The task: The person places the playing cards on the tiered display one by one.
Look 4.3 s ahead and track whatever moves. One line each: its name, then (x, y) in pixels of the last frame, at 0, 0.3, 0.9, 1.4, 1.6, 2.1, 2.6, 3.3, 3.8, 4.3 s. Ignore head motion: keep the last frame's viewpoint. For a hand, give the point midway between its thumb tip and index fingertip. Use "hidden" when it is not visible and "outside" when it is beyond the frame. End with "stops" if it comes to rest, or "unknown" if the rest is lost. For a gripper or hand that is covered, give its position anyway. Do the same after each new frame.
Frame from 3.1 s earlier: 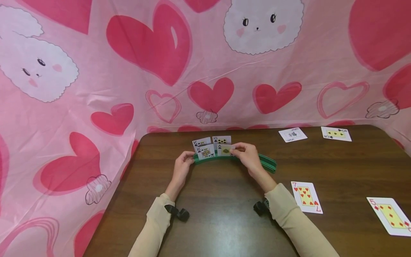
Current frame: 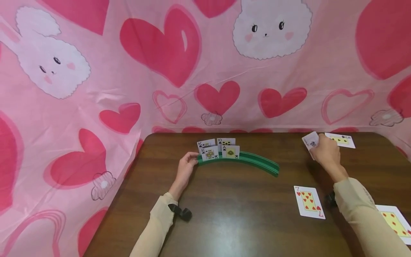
joker card: (313, 144) (307, 135) (283, 131) (273, 132) (269, 132) (261, 134) (257, 137) (252, 139) stops
right hand: (315, 145) (310, 133) (287, 127) (278, 127) (275, 127) (266, 131) (261, 133) (256, 136) stops

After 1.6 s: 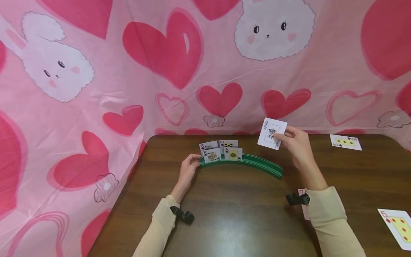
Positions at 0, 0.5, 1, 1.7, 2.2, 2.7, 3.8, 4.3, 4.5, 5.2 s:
joker card: (272, 133) (264, 136) (259, 139) (254, 141) (255, 141) (254, 143) (252, 146) (251, 146) stops
right hand: (278, 129) (269, 133) (263, 135) (258, 138) (259, 138) (258, 140) (255, 145) (254, 144) (254, 145) (257, 149)

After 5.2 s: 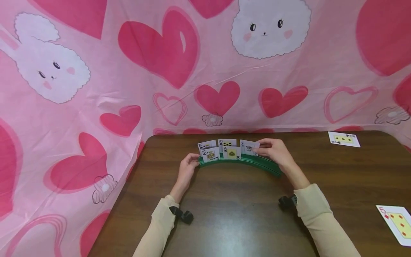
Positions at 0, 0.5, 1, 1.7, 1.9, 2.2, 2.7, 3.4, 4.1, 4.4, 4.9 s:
three of clubs card: (344, 139) (344, 139) (336, 150) (333, 164) (337, 162) (343, 144) (331, 143) (318, 140) (302, 135) (297, 135) (287, 139)
right hand: (256, 147) (311, 136) (348, 140) (335, 160) (341, 155) (350, 141) (340, 138) (324, 135) (308, 128) (302, 128) (291, 133)

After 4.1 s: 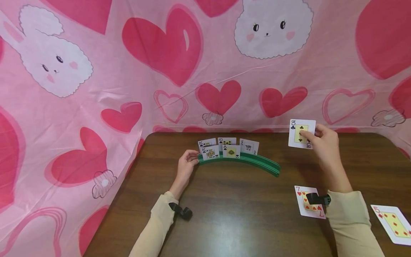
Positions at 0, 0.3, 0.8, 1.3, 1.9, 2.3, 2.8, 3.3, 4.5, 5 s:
three of clubs card: (302, 134) (296, 134) (287, 138) (280, 141) (272, 144) (268, 147) (262, 150) (259, 152) (254, 155) (254, 155)
right hand: (307, 128) (301, 128) (290, 132) (283, 138) (276, 141) (271, 143) (264, 147) (260, 148) (259, 150) (258, 151)

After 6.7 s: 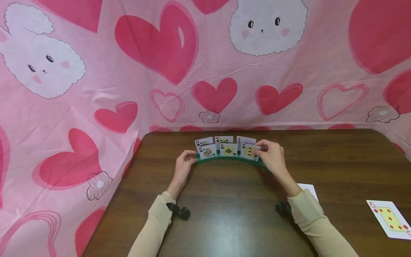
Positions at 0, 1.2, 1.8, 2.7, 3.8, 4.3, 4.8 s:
seven of hearts card: (310, 190) (310, 190) (310, 190) (303, 185) (316, 156) (310, 148) (295, 142)
right hand: (255, 149) (253, 152) (260, 150) (310, 175) (318, 152) (311, 139) (299, 137)

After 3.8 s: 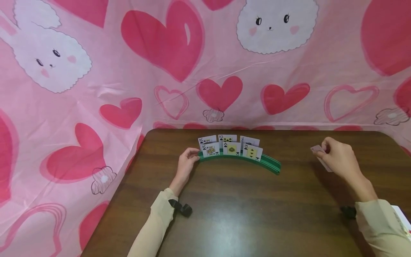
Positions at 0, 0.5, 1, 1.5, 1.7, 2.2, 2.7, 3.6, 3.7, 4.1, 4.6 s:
seven of hearts card: (322, 158) (317, 150) (301, 144) (292, 146) (291, 146) (285, 145) (280, 147) (274, 150) stops
right hand: (323, 153) (317, 141) (304, 138) (295, 138) (293, 139) (289, 140) (283, 141) (276, 146) stops

